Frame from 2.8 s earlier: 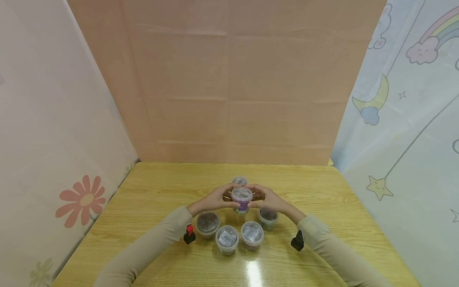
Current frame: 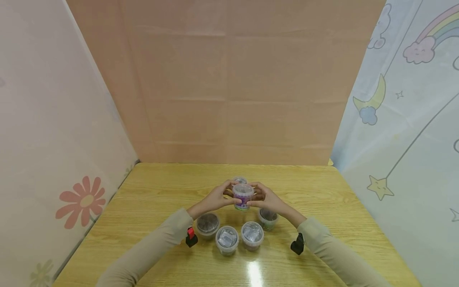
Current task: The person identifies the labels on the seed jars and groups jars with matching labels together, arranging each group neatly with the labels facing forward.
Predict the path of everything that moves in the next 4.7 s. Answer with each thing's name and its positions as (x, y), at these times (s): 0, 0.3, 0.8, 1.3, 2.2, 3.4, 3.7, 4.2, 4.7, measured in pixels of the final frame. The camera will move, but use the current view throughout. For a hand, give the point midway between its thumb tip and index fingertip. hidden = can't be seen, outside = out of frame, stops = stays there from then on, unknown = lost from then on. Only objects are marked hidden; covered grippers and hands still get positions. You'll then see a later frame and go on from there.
clear seed jar with purple label: (243, 195) (242, 194) (243, 192) (243, 192) (245, 188) (249, 186) (251, 185) (253, 184) (254, 184)
left hand: (243, 195) (242, 193) (243, 190) (244, 189) (246, 184) (251, 183) (251, 183) stops
right hand: (251, 196) (251, 195) (252, 193) (253, 192) (256, 187) (260, 184) (260, 183) (263, 183) (264, 183)

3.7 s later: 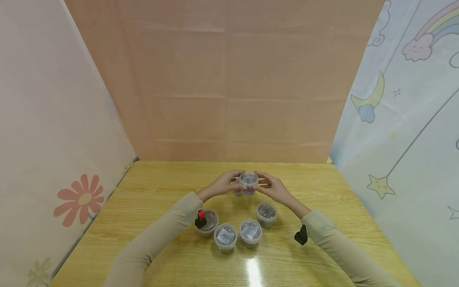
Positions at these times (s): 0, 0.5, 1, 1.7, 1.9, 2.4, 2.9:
left hand: (250, 180) (253, 180) (253, 180) (256, 180) (257, 179) stops

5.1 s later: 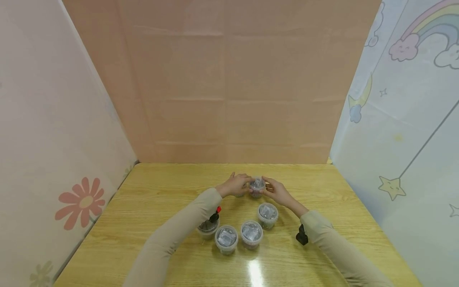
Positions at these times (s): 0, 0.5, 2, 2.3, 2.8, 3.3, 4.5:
left hand: (258, 187) (259, 187) (256, 187) (255, 189) (256, 190) (256, 193) (254, 199)
right hand: (266, 186) (266, 185) (266, 186) (265, 187) (263, 190) (262, 193) (259, 203)

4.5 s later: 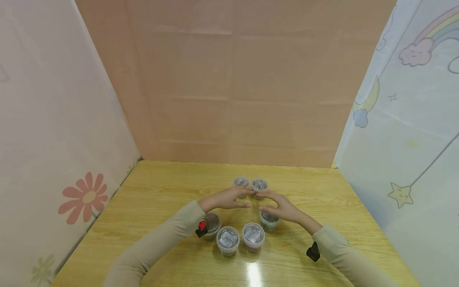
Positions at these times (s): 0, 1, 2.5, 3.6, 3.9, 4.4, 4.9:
left hand: (257, 201) (255, 208) (252, 221) (252, 227) (252, 228) (253, 228) (252, 223)
right hand: (262, 205) (262, 209) (260, 220) (260, 232) (260, 236) (260, 236) (260, 231)

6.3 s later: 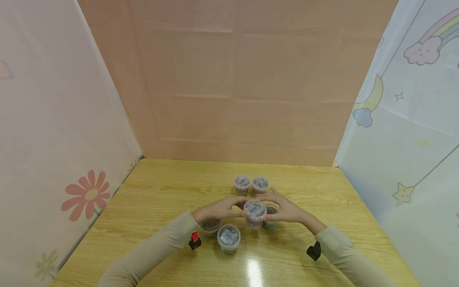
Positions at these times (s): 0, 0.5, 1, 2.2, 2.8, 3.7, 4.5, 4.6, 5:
clear seed jar with purple label: (255, 214) (253, 210) (252, 205) (254, 200) (253, 199) (253, 199) (254, 194) stops
left hand: (256, 211) (255, 208) (255, 203) (254, 201) (255, 199) (254, 200) (255, 195) stops
right hand: (262, 212) (262, 208) (261, 202) (262, 199) (260, 198) (260, 197) (264, 191) stops

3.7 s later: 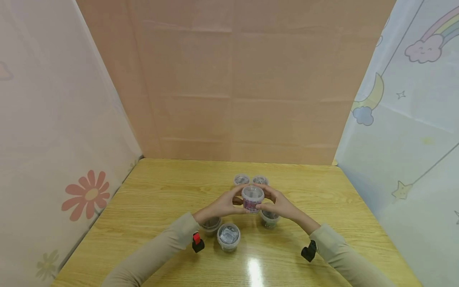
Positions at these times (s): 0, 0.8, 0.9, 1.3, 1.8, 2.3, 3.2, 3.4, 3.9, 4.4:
clear seed jar with purple label: (252, 199) (253, 193) (253, 194) (254, 193) (255, 191) (257, 193) (260, 196) stops
right hand: (260, 197) (263, 190) (263, 190) (264, 190) (265, 190) (267, 191) (270, 195) stops

